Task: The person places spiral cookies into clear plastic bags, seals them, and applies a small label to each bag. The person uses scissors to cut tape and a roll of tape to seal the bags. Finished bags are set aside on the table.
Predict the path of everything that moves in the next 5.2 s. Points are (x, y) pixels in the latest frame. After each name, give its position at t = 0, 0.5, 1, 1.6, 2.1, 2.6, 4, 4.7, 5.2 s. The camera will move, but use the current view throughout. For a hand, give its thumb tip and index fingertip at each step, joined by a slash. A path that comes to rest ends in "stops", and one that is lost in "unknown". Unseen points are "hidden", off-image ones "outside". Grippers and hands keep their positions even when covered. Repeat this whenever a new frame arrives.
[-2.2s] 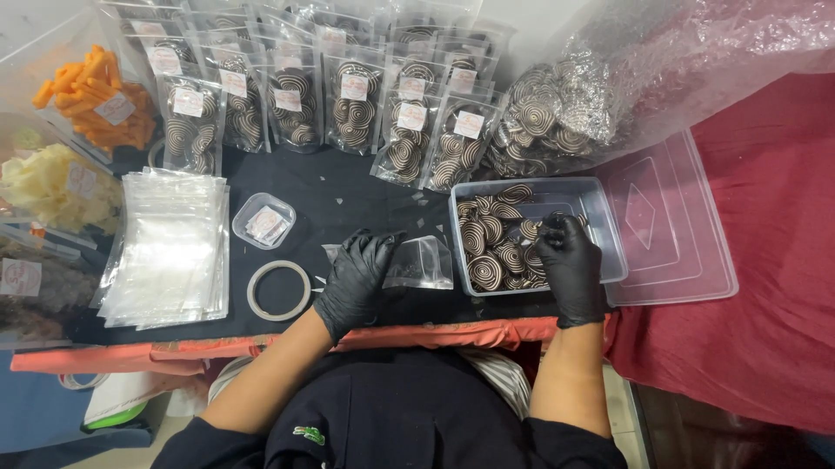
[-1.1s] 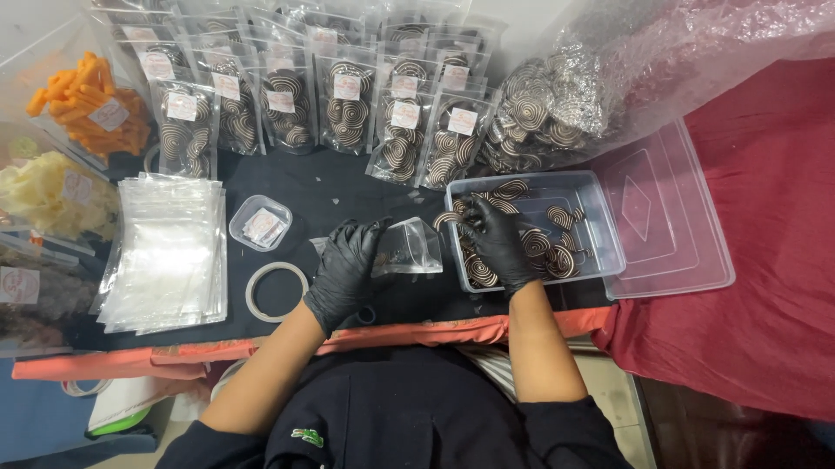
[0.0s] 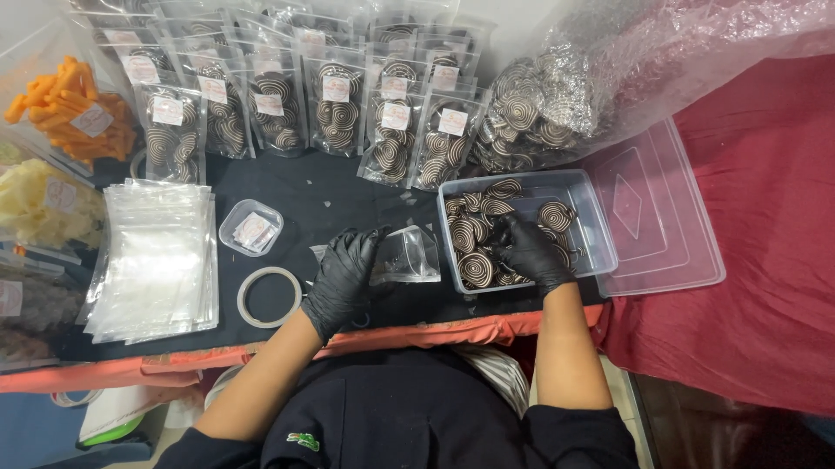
clear plastic zip bag: (378, 257) (377, 259) (390, 269) (409, 269) (407, 271) (405, 270) (415, 271) (404, 266) (398, 267)
round spiral cookie: (475, 270) (475, 270) (425, 266) (418, 271) (413, 269) (401, 264) (392, 268) (387, 266) (395, 264)
left hand: (394, 286)/(388, 227) (393, 286)/(384, 227) (408, 302)/(399, 238) (389, 261)/(382, 255) (386, 261)/(383, 264) (381, 254)/(381, 256) (388, 258)/(393, 262) (375, 259)/(375, 251) (369, 256)/(367, 251)
right hand: (490, 252)/(494, 234) (497, 242)/(496, 225) (447, 271)/(443, 264) (454, 272)/(454, 261) (443, 266)/(436, 248) (465, 293)/(438, 283) (456, 282)/(447, 280) (433, 277)/(413, 264) (435, 274)/(424, 260)

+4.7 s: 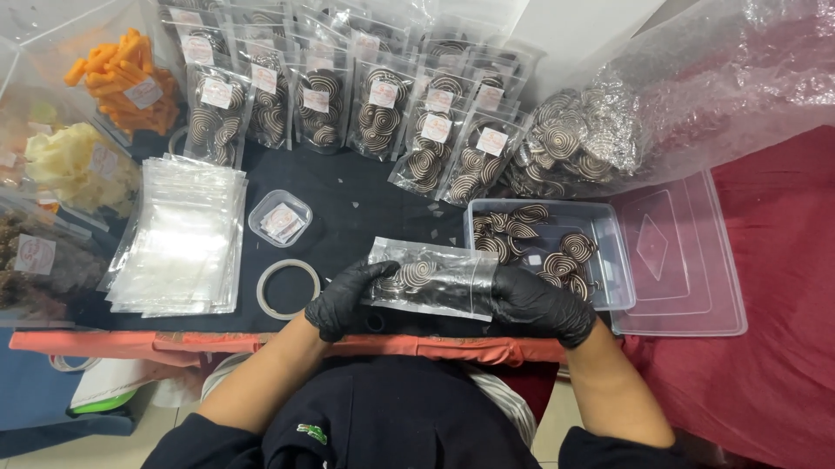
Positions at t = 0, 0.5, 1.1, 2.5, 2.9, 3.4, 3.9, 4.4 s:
clear plastic zip bag: (432, 278) (424, 278) (434, 282) (422, 254) (430, 259) (429, 267) (425, 254) (433, 246)
round spiral cookie: (416, 275) (423, 274) (418, 286) (414, 265) (421, 269) (419, 275) (420, 261) (430, 257)
round spiral cookie: hidden hidden hidden (577, 244) (509, 253) (505, 275) stops
left hand: (400, 266)/(399, 258) (396, 262)/(393, 257) (395, 265)/(395, 265) (399, 243)/(399, 249) (393, 248)/(393, 251) (403, 255)/(395, 253) (396, 250)/(391, 238) (410, 244)/(402, 220)
right hand: (467, 293)/(447, 278) (462, 290)/(451, 274) (484, 269)/(470, 273) (559, 253)/(571, 247) (521, 270)/(533, 263) (516, 292)/(529, 259) (527, 263)/(537, 247) (494, 270)/(497, 252)

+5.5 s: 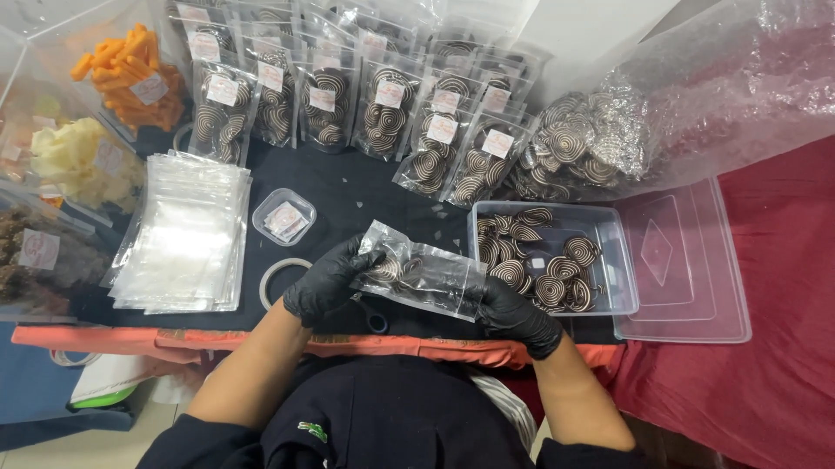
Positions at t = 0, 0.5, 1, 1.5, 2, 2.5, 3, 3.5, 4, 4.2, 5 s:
clear plastic zip bag: (420, 271) (415, 270) (420, 280) (418, 295) (433, 305) (438, 270) (447, 258) (447, 254) (438, 255) (436, 252) (421, 248)
round spiral cookie: (402, 271) (397, 267) (406, 277) (404, 294) (408, 312) (410, 265) (424, 252) (409, 241) (401, 243) stops
left hand: (394, 250)/(394, 242) (387, 247)/(386, 242) (378, 258)/(379, 251) (389, 272)/(385, 246) (403, 297)/(410, 286) (387, 272)/(386, 220) (390, 250)/(391, 246) (393, 252)/(398, 247) (392, 241)/(396, 237) (382, 236)/(385, 237) (386, 248)/(385, 241)
right hand: (462, 283)/(451, 266) (453, 295)/(444, 281) (468, 270)/(455, 278) (463, 314)/(456, 244) (455, 300)/(460, 296) (478, 298)/(470, 277) (484, 304)/(477, 272) (475, 289)/(464, 256) (470, 298)/(456, 271) (475, 295)/(460, 270) (463, 283)/(446, 266)

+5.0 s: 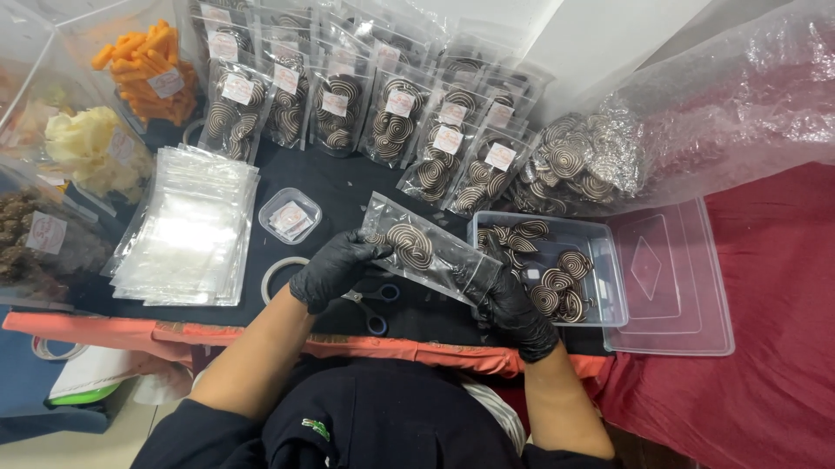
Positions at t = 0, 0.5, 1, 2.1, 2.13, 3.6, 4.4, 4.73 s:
clear plastic zip bag: (428, 250) (409, 275) (416, 278) (409, 290) (409, 290) (398, 295) (423, 265) (416, 250)
round spiral cookie: (410, 245) (399, 273) (407, 275) (396, 293) (396, 293) (378, 298) (395, 274) (395, 253)
left hand: (393, 250)/(392, 243) (399, 269)/(402, 260) (404, 264)/(412, 264) (397, 281)/(404, 271) (396, 281)/(404, 271) (400, 274)/(401, 276) (394, 265)/(392, 263) (400, 258)/(398, 250)
right hand: (468, 285)/(452, 269) (453, 298)/(440, 294) (449, 280)/(434, 276) (446, 280)/(439, 274) (446, 281)/(440, 274) (417, 293)/(406, 284) (478, 254)/(467, 241) (513, 256)/(508, 239)

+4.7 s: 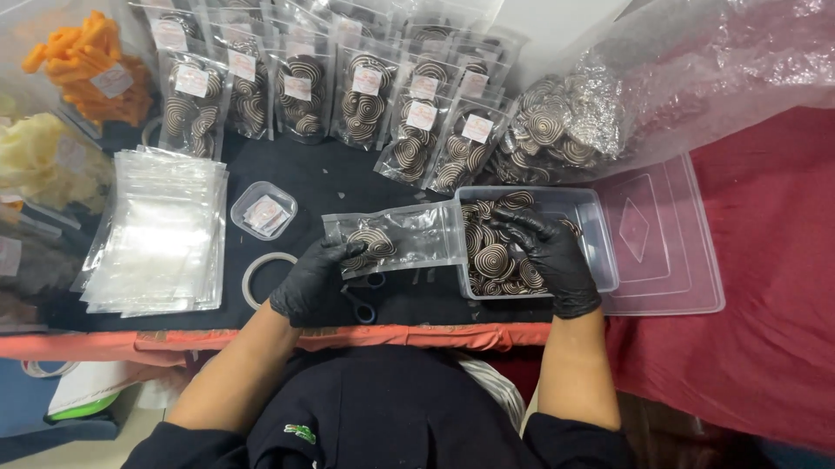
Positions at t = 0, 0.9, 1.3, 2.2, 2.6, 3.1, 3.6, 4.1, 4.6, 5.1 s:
clear plastic zip bag: (394, 238) (390, 237) (410, 260) (407, 268) (391, 274) (385, 276) (399, 262) (413, 259) (414, 256) (401, 235)
round spiral cookie: (372, 244) (373, 242) (387, 259) (391, 267) (373, 277) (366, 277) (381, 263) (388, 260) (393, 256) (376, 239)
round spiral cookie: (492, 261) (485, 220) (437, 260) (419, 272) (398, 279) (393, 281) (412, 270) (420, 266) (421, 258) (407, 240)
right hand: (497, 235)/(490, 218) (496, 228)/(507, 203) (457, 261)/(462, 239) (436, 273)/(437, 238) (432, 276)/(419, 251) (422, 286)/(409, 273) (446, 269)/(439, 242) (440, 275)/(437, 237) (453, 265)/(463, 217) (515, 229)/(507, 215)

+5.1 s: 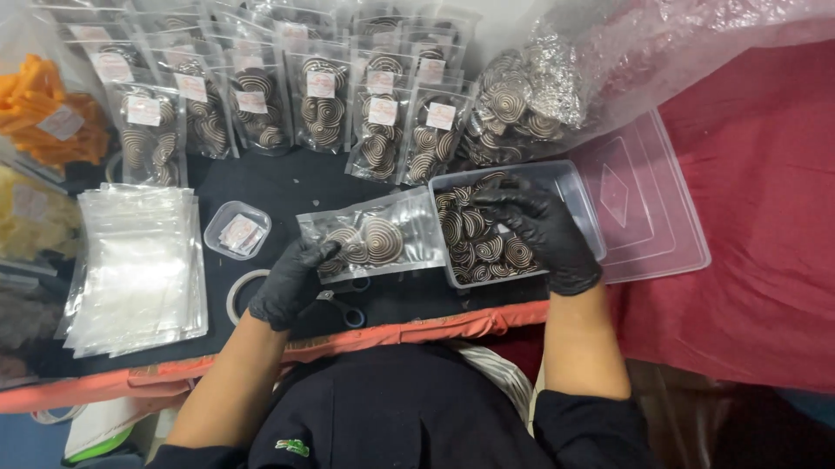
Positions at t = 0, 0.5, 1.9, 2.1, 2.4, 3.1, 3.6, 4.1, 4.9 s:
clear plastic zip bag: (372, 236) (360, 235) (373, 257) (383, 262) (386, 267) (391, 299) (379, 312) (379, 315) (364, 287)
round spiral cookie: (347, 244) (335, 245) (353, 265) (359, 269) (359, 274) (373, 320) (353, 335) (352, 346) (350, 318)
round spiral cookie: (380, 240) (369, 239) (385, 260) (391, 264) (390, 269) (391, 300) (371, 319) (367, 324) (356, 298)
round spiral cookie: hidden (500, 218) (465, 227) (440, 243) (418, 255) (412, 267) (377, 311) (373, 311) (358, 284)
left hand: (350, 239)/(350, 239) (343, 233)/(344, 233) (346, 264)/(353, 257) (354, 270)/(360, 260) (361, 273)/(364, 257) (390, 304)/(386, 302) (385, 280)/(395, 301) (374, 348)/(390, 309) (379, 306)/(377, 284)
right hand: (480, 214)/(472, 202) (498, 238)/(503, 207) (483, 237)/(494, 216) (456, 253)/(467, 228) (444, 267)/(448, 234) (419, 261)/(414, 260) (387, 298)/(383, 293) (385, 298)/(384, 291) (492, 251)/(496, 227)

